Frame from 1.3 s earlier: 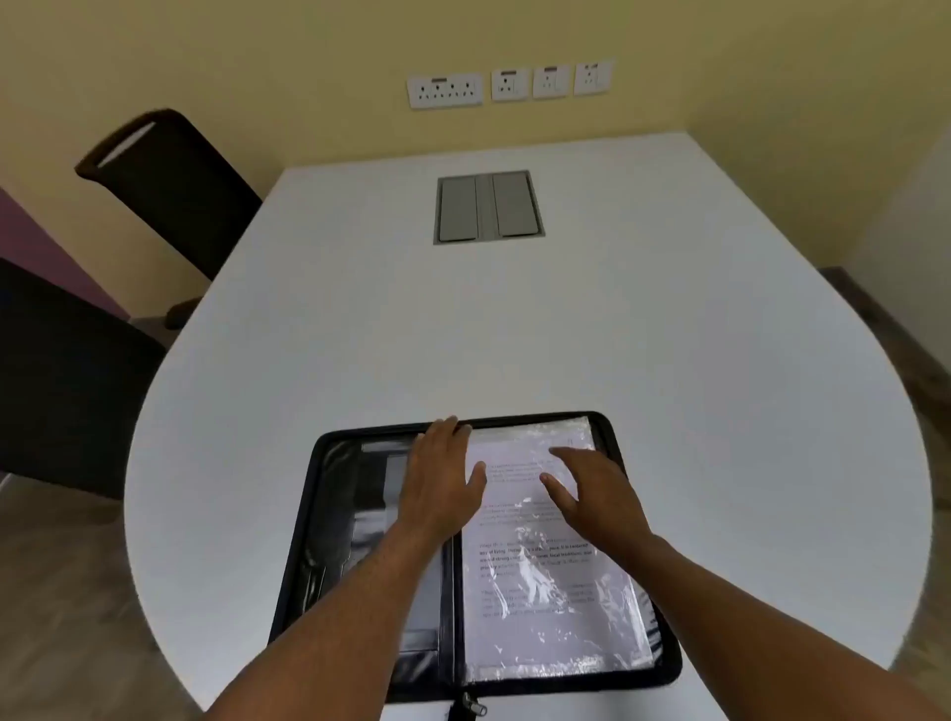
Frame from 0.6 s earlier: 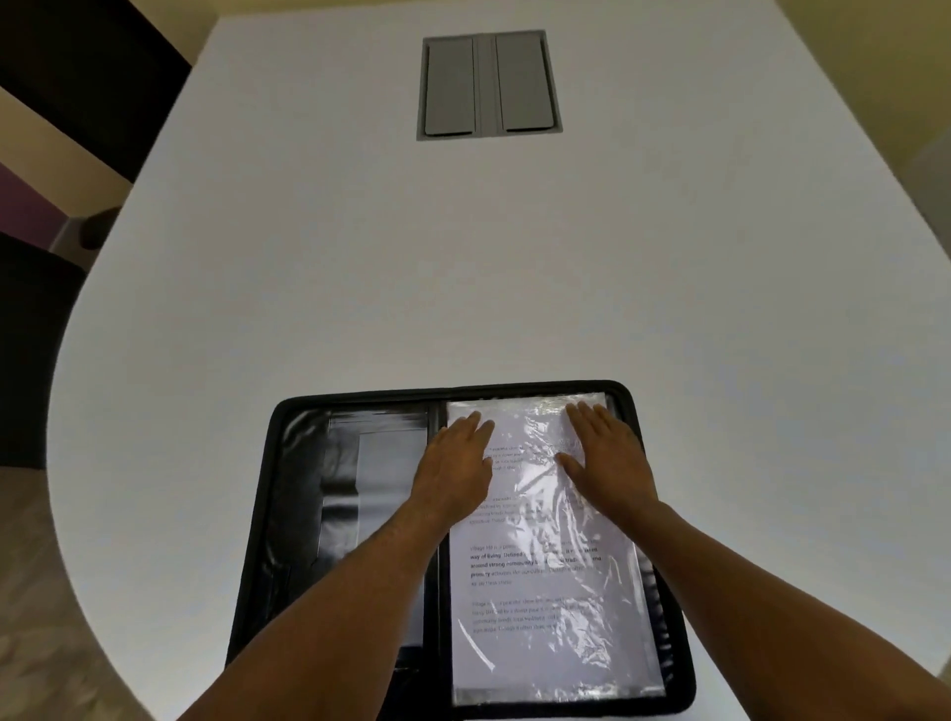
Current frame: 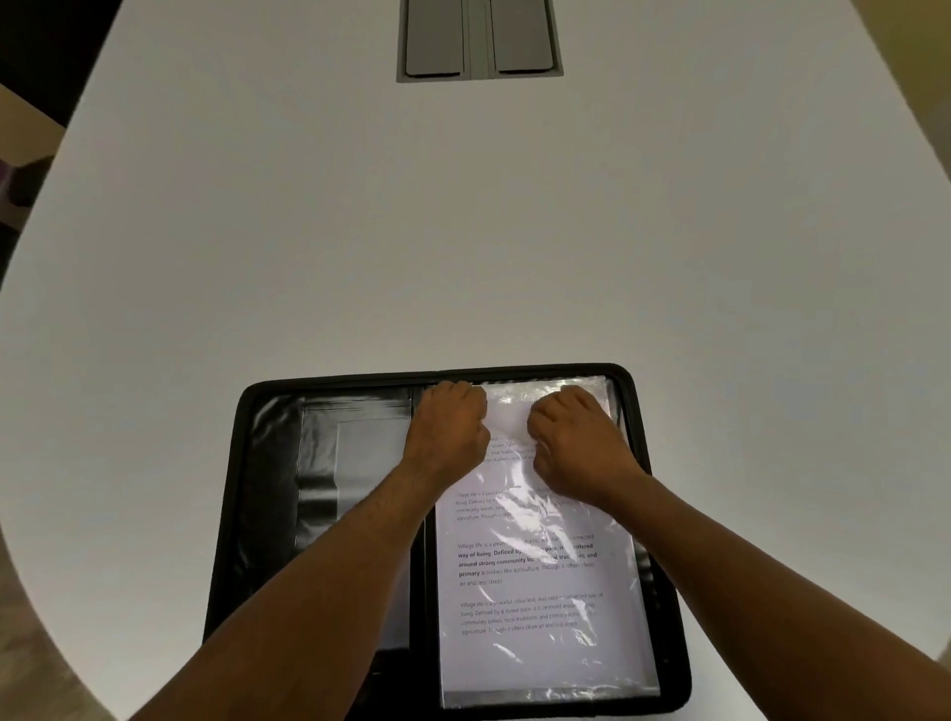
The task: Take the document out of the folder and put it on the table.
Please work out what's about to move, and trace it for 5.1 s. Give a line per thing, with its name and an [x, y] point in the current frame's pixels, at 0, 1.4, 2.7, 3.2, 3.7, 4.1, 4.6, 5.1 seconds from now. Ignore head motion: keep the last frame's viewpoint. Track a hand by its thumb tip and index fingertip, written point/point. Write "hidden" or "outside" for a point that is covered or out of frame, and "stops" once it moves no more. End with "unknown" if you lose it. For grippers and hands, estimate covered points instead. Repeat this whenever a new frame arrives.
printed paper sheet: [538, 529] [526, 449] [788, 414] [785, 462] stops
clear plastic sleeve: [539, 532] [539, 532] [539, 532] [532, 531] [541, 539] [490, 502] [345, 525] [358, 525]
left hand: [470, 424]/[478, 421] [491, 427]/[494, 405] [533, 427]/[529, 400] [578, 415]/[576, 408] [557, 407]/[568, 402] [530, 462]/[449, 398] [247, 542]/[256, 538] [290, 528]/[264, 494]
right hand: [544, 449]/[541, 439] [518, 301]/[519, 292] [860, 311]/[856, 307] [808, 361]/[815, 352] [584, 476]/[597, 485] [472, 515]/[466, 488] [340, 591]/[366, 548] [507, 585]/[521, 545]

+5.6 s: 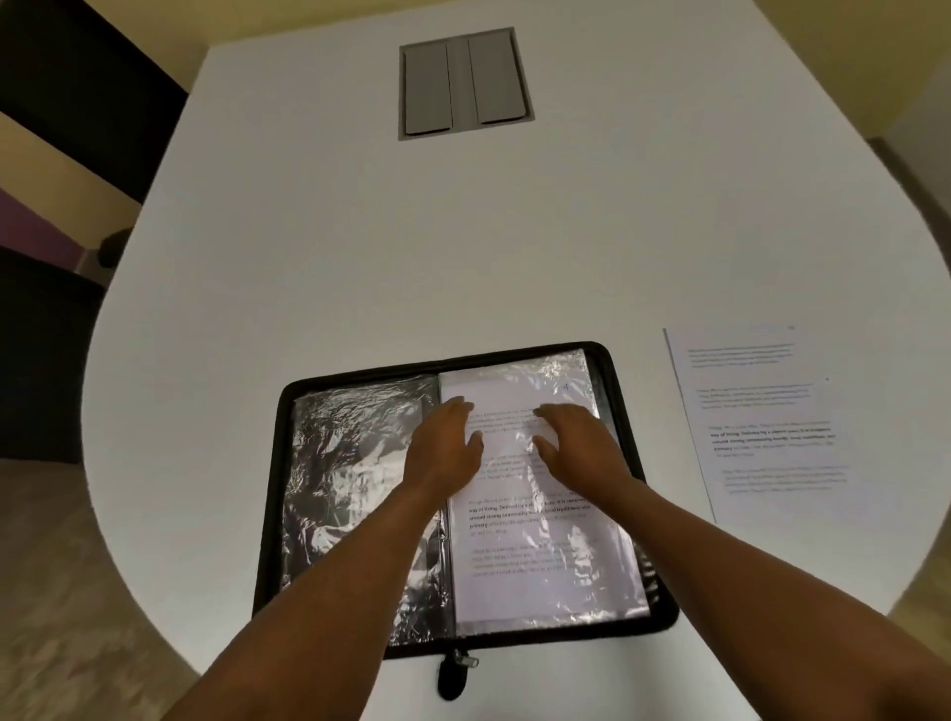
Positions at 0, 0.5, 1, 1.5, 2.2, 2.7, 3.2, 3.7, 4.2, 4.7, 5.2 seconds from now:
printed paper sheet: [535, 488] [535, 488] [535, 488] [535, 488] [535, 488] [535, 488] [538, 490] [537, 491] [511, 349] [634, 213] [762, 404]
left hand: [477, 431]/[468, 400] [485, 390]/[485, 366] [485, 383]/[495, 375] [494, 376]/[493, 381] [479, 389]/[485, 388] [481, 393]/[478, 404] [467, 395]/[474, 408] [475, 406]/[486, 404] [514, 391]/[525, 370] [532, 394]/[542, 384] [562, 380]/[572, 375]
right hand: [534, 437]/[538, 406] [543, 400]/[546, 359] [537, 394]/[519, 372] [521, 382]/[525, 366] [509, 379]/[501, 382] [478, 391]/[506, 384] [529, 381]/[525, 371] [522, 370]/[529, 364] [527, 240]/[534, 237] [722, 146]/[734, 144] [806, 307]/[807, 304]

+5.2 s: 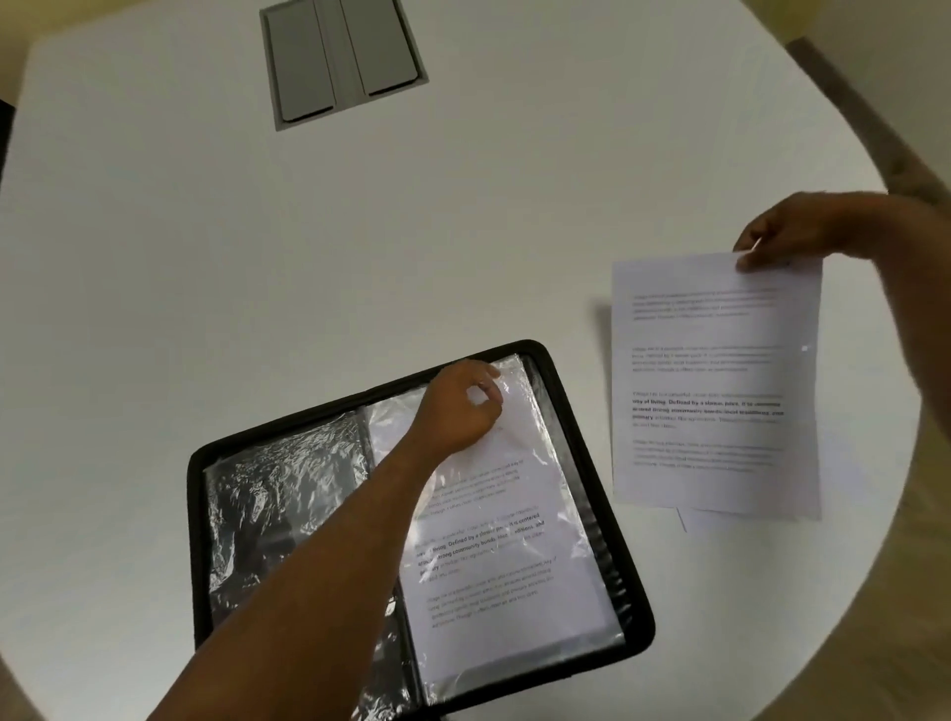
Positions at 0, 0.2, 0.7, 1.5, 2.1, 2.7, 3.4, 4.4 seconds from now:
printed paper sheet: [713, 384] [694, 398] [686, 390] stops
printed paper sheet: [498, 525] [498, 525] [498, 525] [498, 525] [488, 521] [453, 464] [452, 156] [724, 401]
clear plastic sleeve: [498, 525] [495, 520] [342, 550] [288, 561] stops
clear plastic sleeve: hidden hidden [488, 527] [488, 527] [486, 525] [487, 527] [486, 526] [333, 550]
left hand: [493, 402]/[501, 397] [457, 386]/[464, 381] [284, 419]/[278, 416] [379, 433]/[381, 394] [396, 432]/[411, 429] [415, 423]/[420, 411] [471, 426]/[464, 424] [242, 427]/[228, 429]
right hand: [746, 270]/[746, 266] [722, 296]/[718, 289] [510, 389]/[514, 381] [485, 433]/[460, 415] [455, 401]/[446, 386] [425, 316]/[423, 321] [557, 41]/[559, 39] [694, 292]/[701, 271]

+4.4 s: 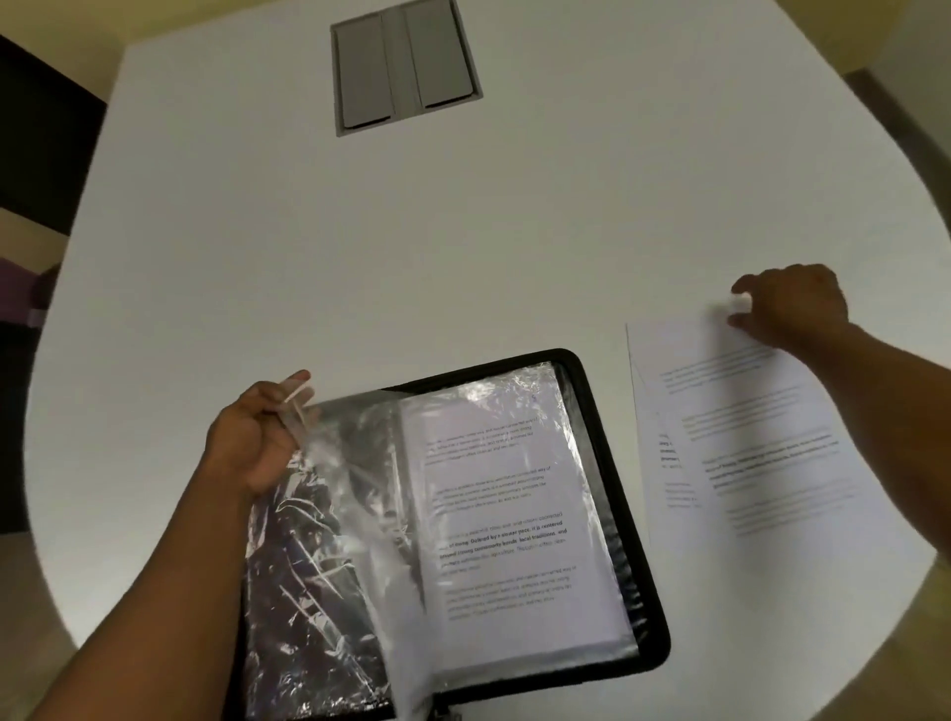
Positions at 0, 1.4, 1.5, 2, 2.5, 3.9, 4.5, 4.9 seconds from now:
printed paper sheet: [758, 427] [683, 422] [683, 422] [683, 422] [683, 422] [683, 422] [683, 422] hidden
printed paper sheet: [513, 519] [513, 519] [513, 519] [514, 519] [515, 520] [460, 404] [595, 166] [781, 401]
clear plastic sleeve: [364, 528] [311, 544] stops
left hand: [293, 404]/[278, 405] [436, 429]/[447, 427] [434, 431]/[445, 431] [424, 428]/[442, 428] [432, 427]/[447, 424] [463, 424]/[465, 410] [490, 437]/[492, 435] [465, 400]/[470, 402]
right hand: [733, 315]/[742, 295] [479, 455]/[492, 456] [463, 433]/[493, 446] [488, 409]/[480, 387] [495, 395]/[491, 393] [427, 271]/[447, 265] [712, 35]/[716, 52] [833, 264]/[832, 271]

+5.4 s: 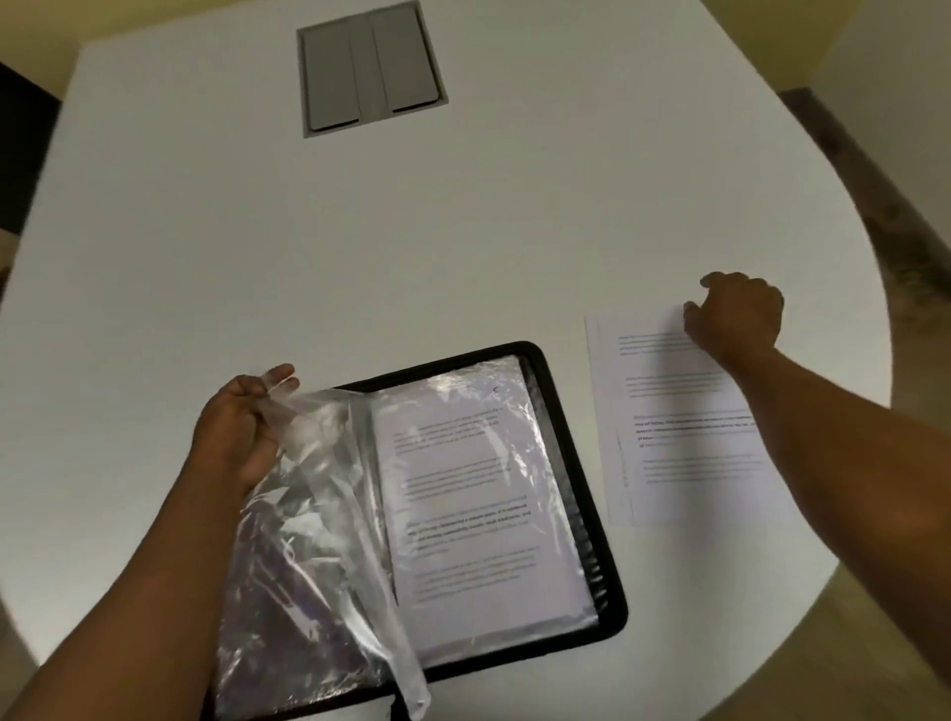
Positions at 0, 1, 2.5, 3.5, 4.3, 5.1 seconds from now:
printed paper sheet: [694, 407] [675, 394] stops
printed paper sheet: [478, 504] [478, 504] [478, 504] [469, 499] [461, 497] [359, 170]
clear plastic sleeve: [327, 528] [282, 537] stops
left hand: [271, 408]/[267, 388] [419, 478]/[404, 424] [408, 428]/[416, 410] [406, 434]/[415, 423] [407, 425]/[415, 419] [456, 421]/[457, 413]
right hand: [695, 306]/[714, 288] [484, 433]/[491, 373] [480, 416]/[468, 394] [467, 391]/[459, 393] [457, 374]/[456, 372] [466, 60]/[473, 62]

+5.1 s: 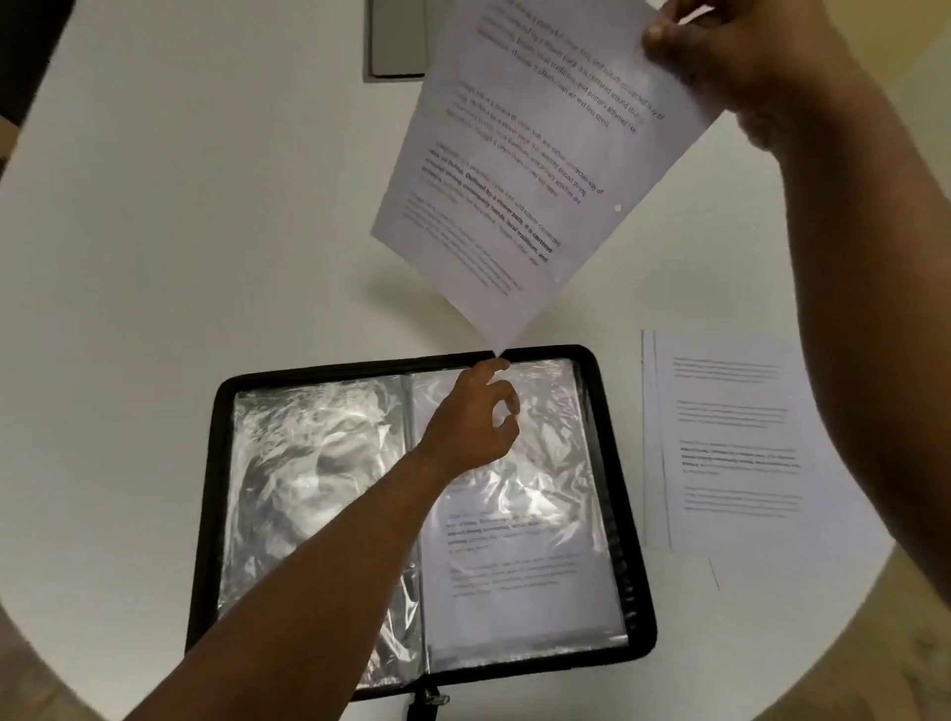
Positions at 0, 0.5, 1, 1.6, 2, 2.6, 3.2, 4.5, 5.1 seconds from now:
printed paper sheet: [535, 141] [752, 326] [720, 440] [720, 417] stops
printed paper sheet: [517, 508] [517, 508] [517, 508] [517, 508] [517, 508] [514, 502] [519, 502] [492, 383] [683, 225]
clear plastic sleeve: [519, 505] [510, 519] [340, 530] [323, 522] stops
left hand: [512, 421]/[515, 413] [468, 379]/[488, 371] [313, 349]/[328, 346] [353, 378]/[357, 371] [454, 443]/[454, 389] [446, 427]/[453, 424] [487, 409]/[492, 396] [520, 404]/[521, 377] [546, 415]/[548, 407]
right hand: [651, 39]/[666, 44] [847, 240]/[845, 243] [754, 345]/[757, 334] [530, 413]/[539, 364] [535, 440]/[514, 408] [513, 379]/[511, 379] [523, 371]/[521, 361] [503, 252]/[509, 242] [835, 162]/[826, 163]

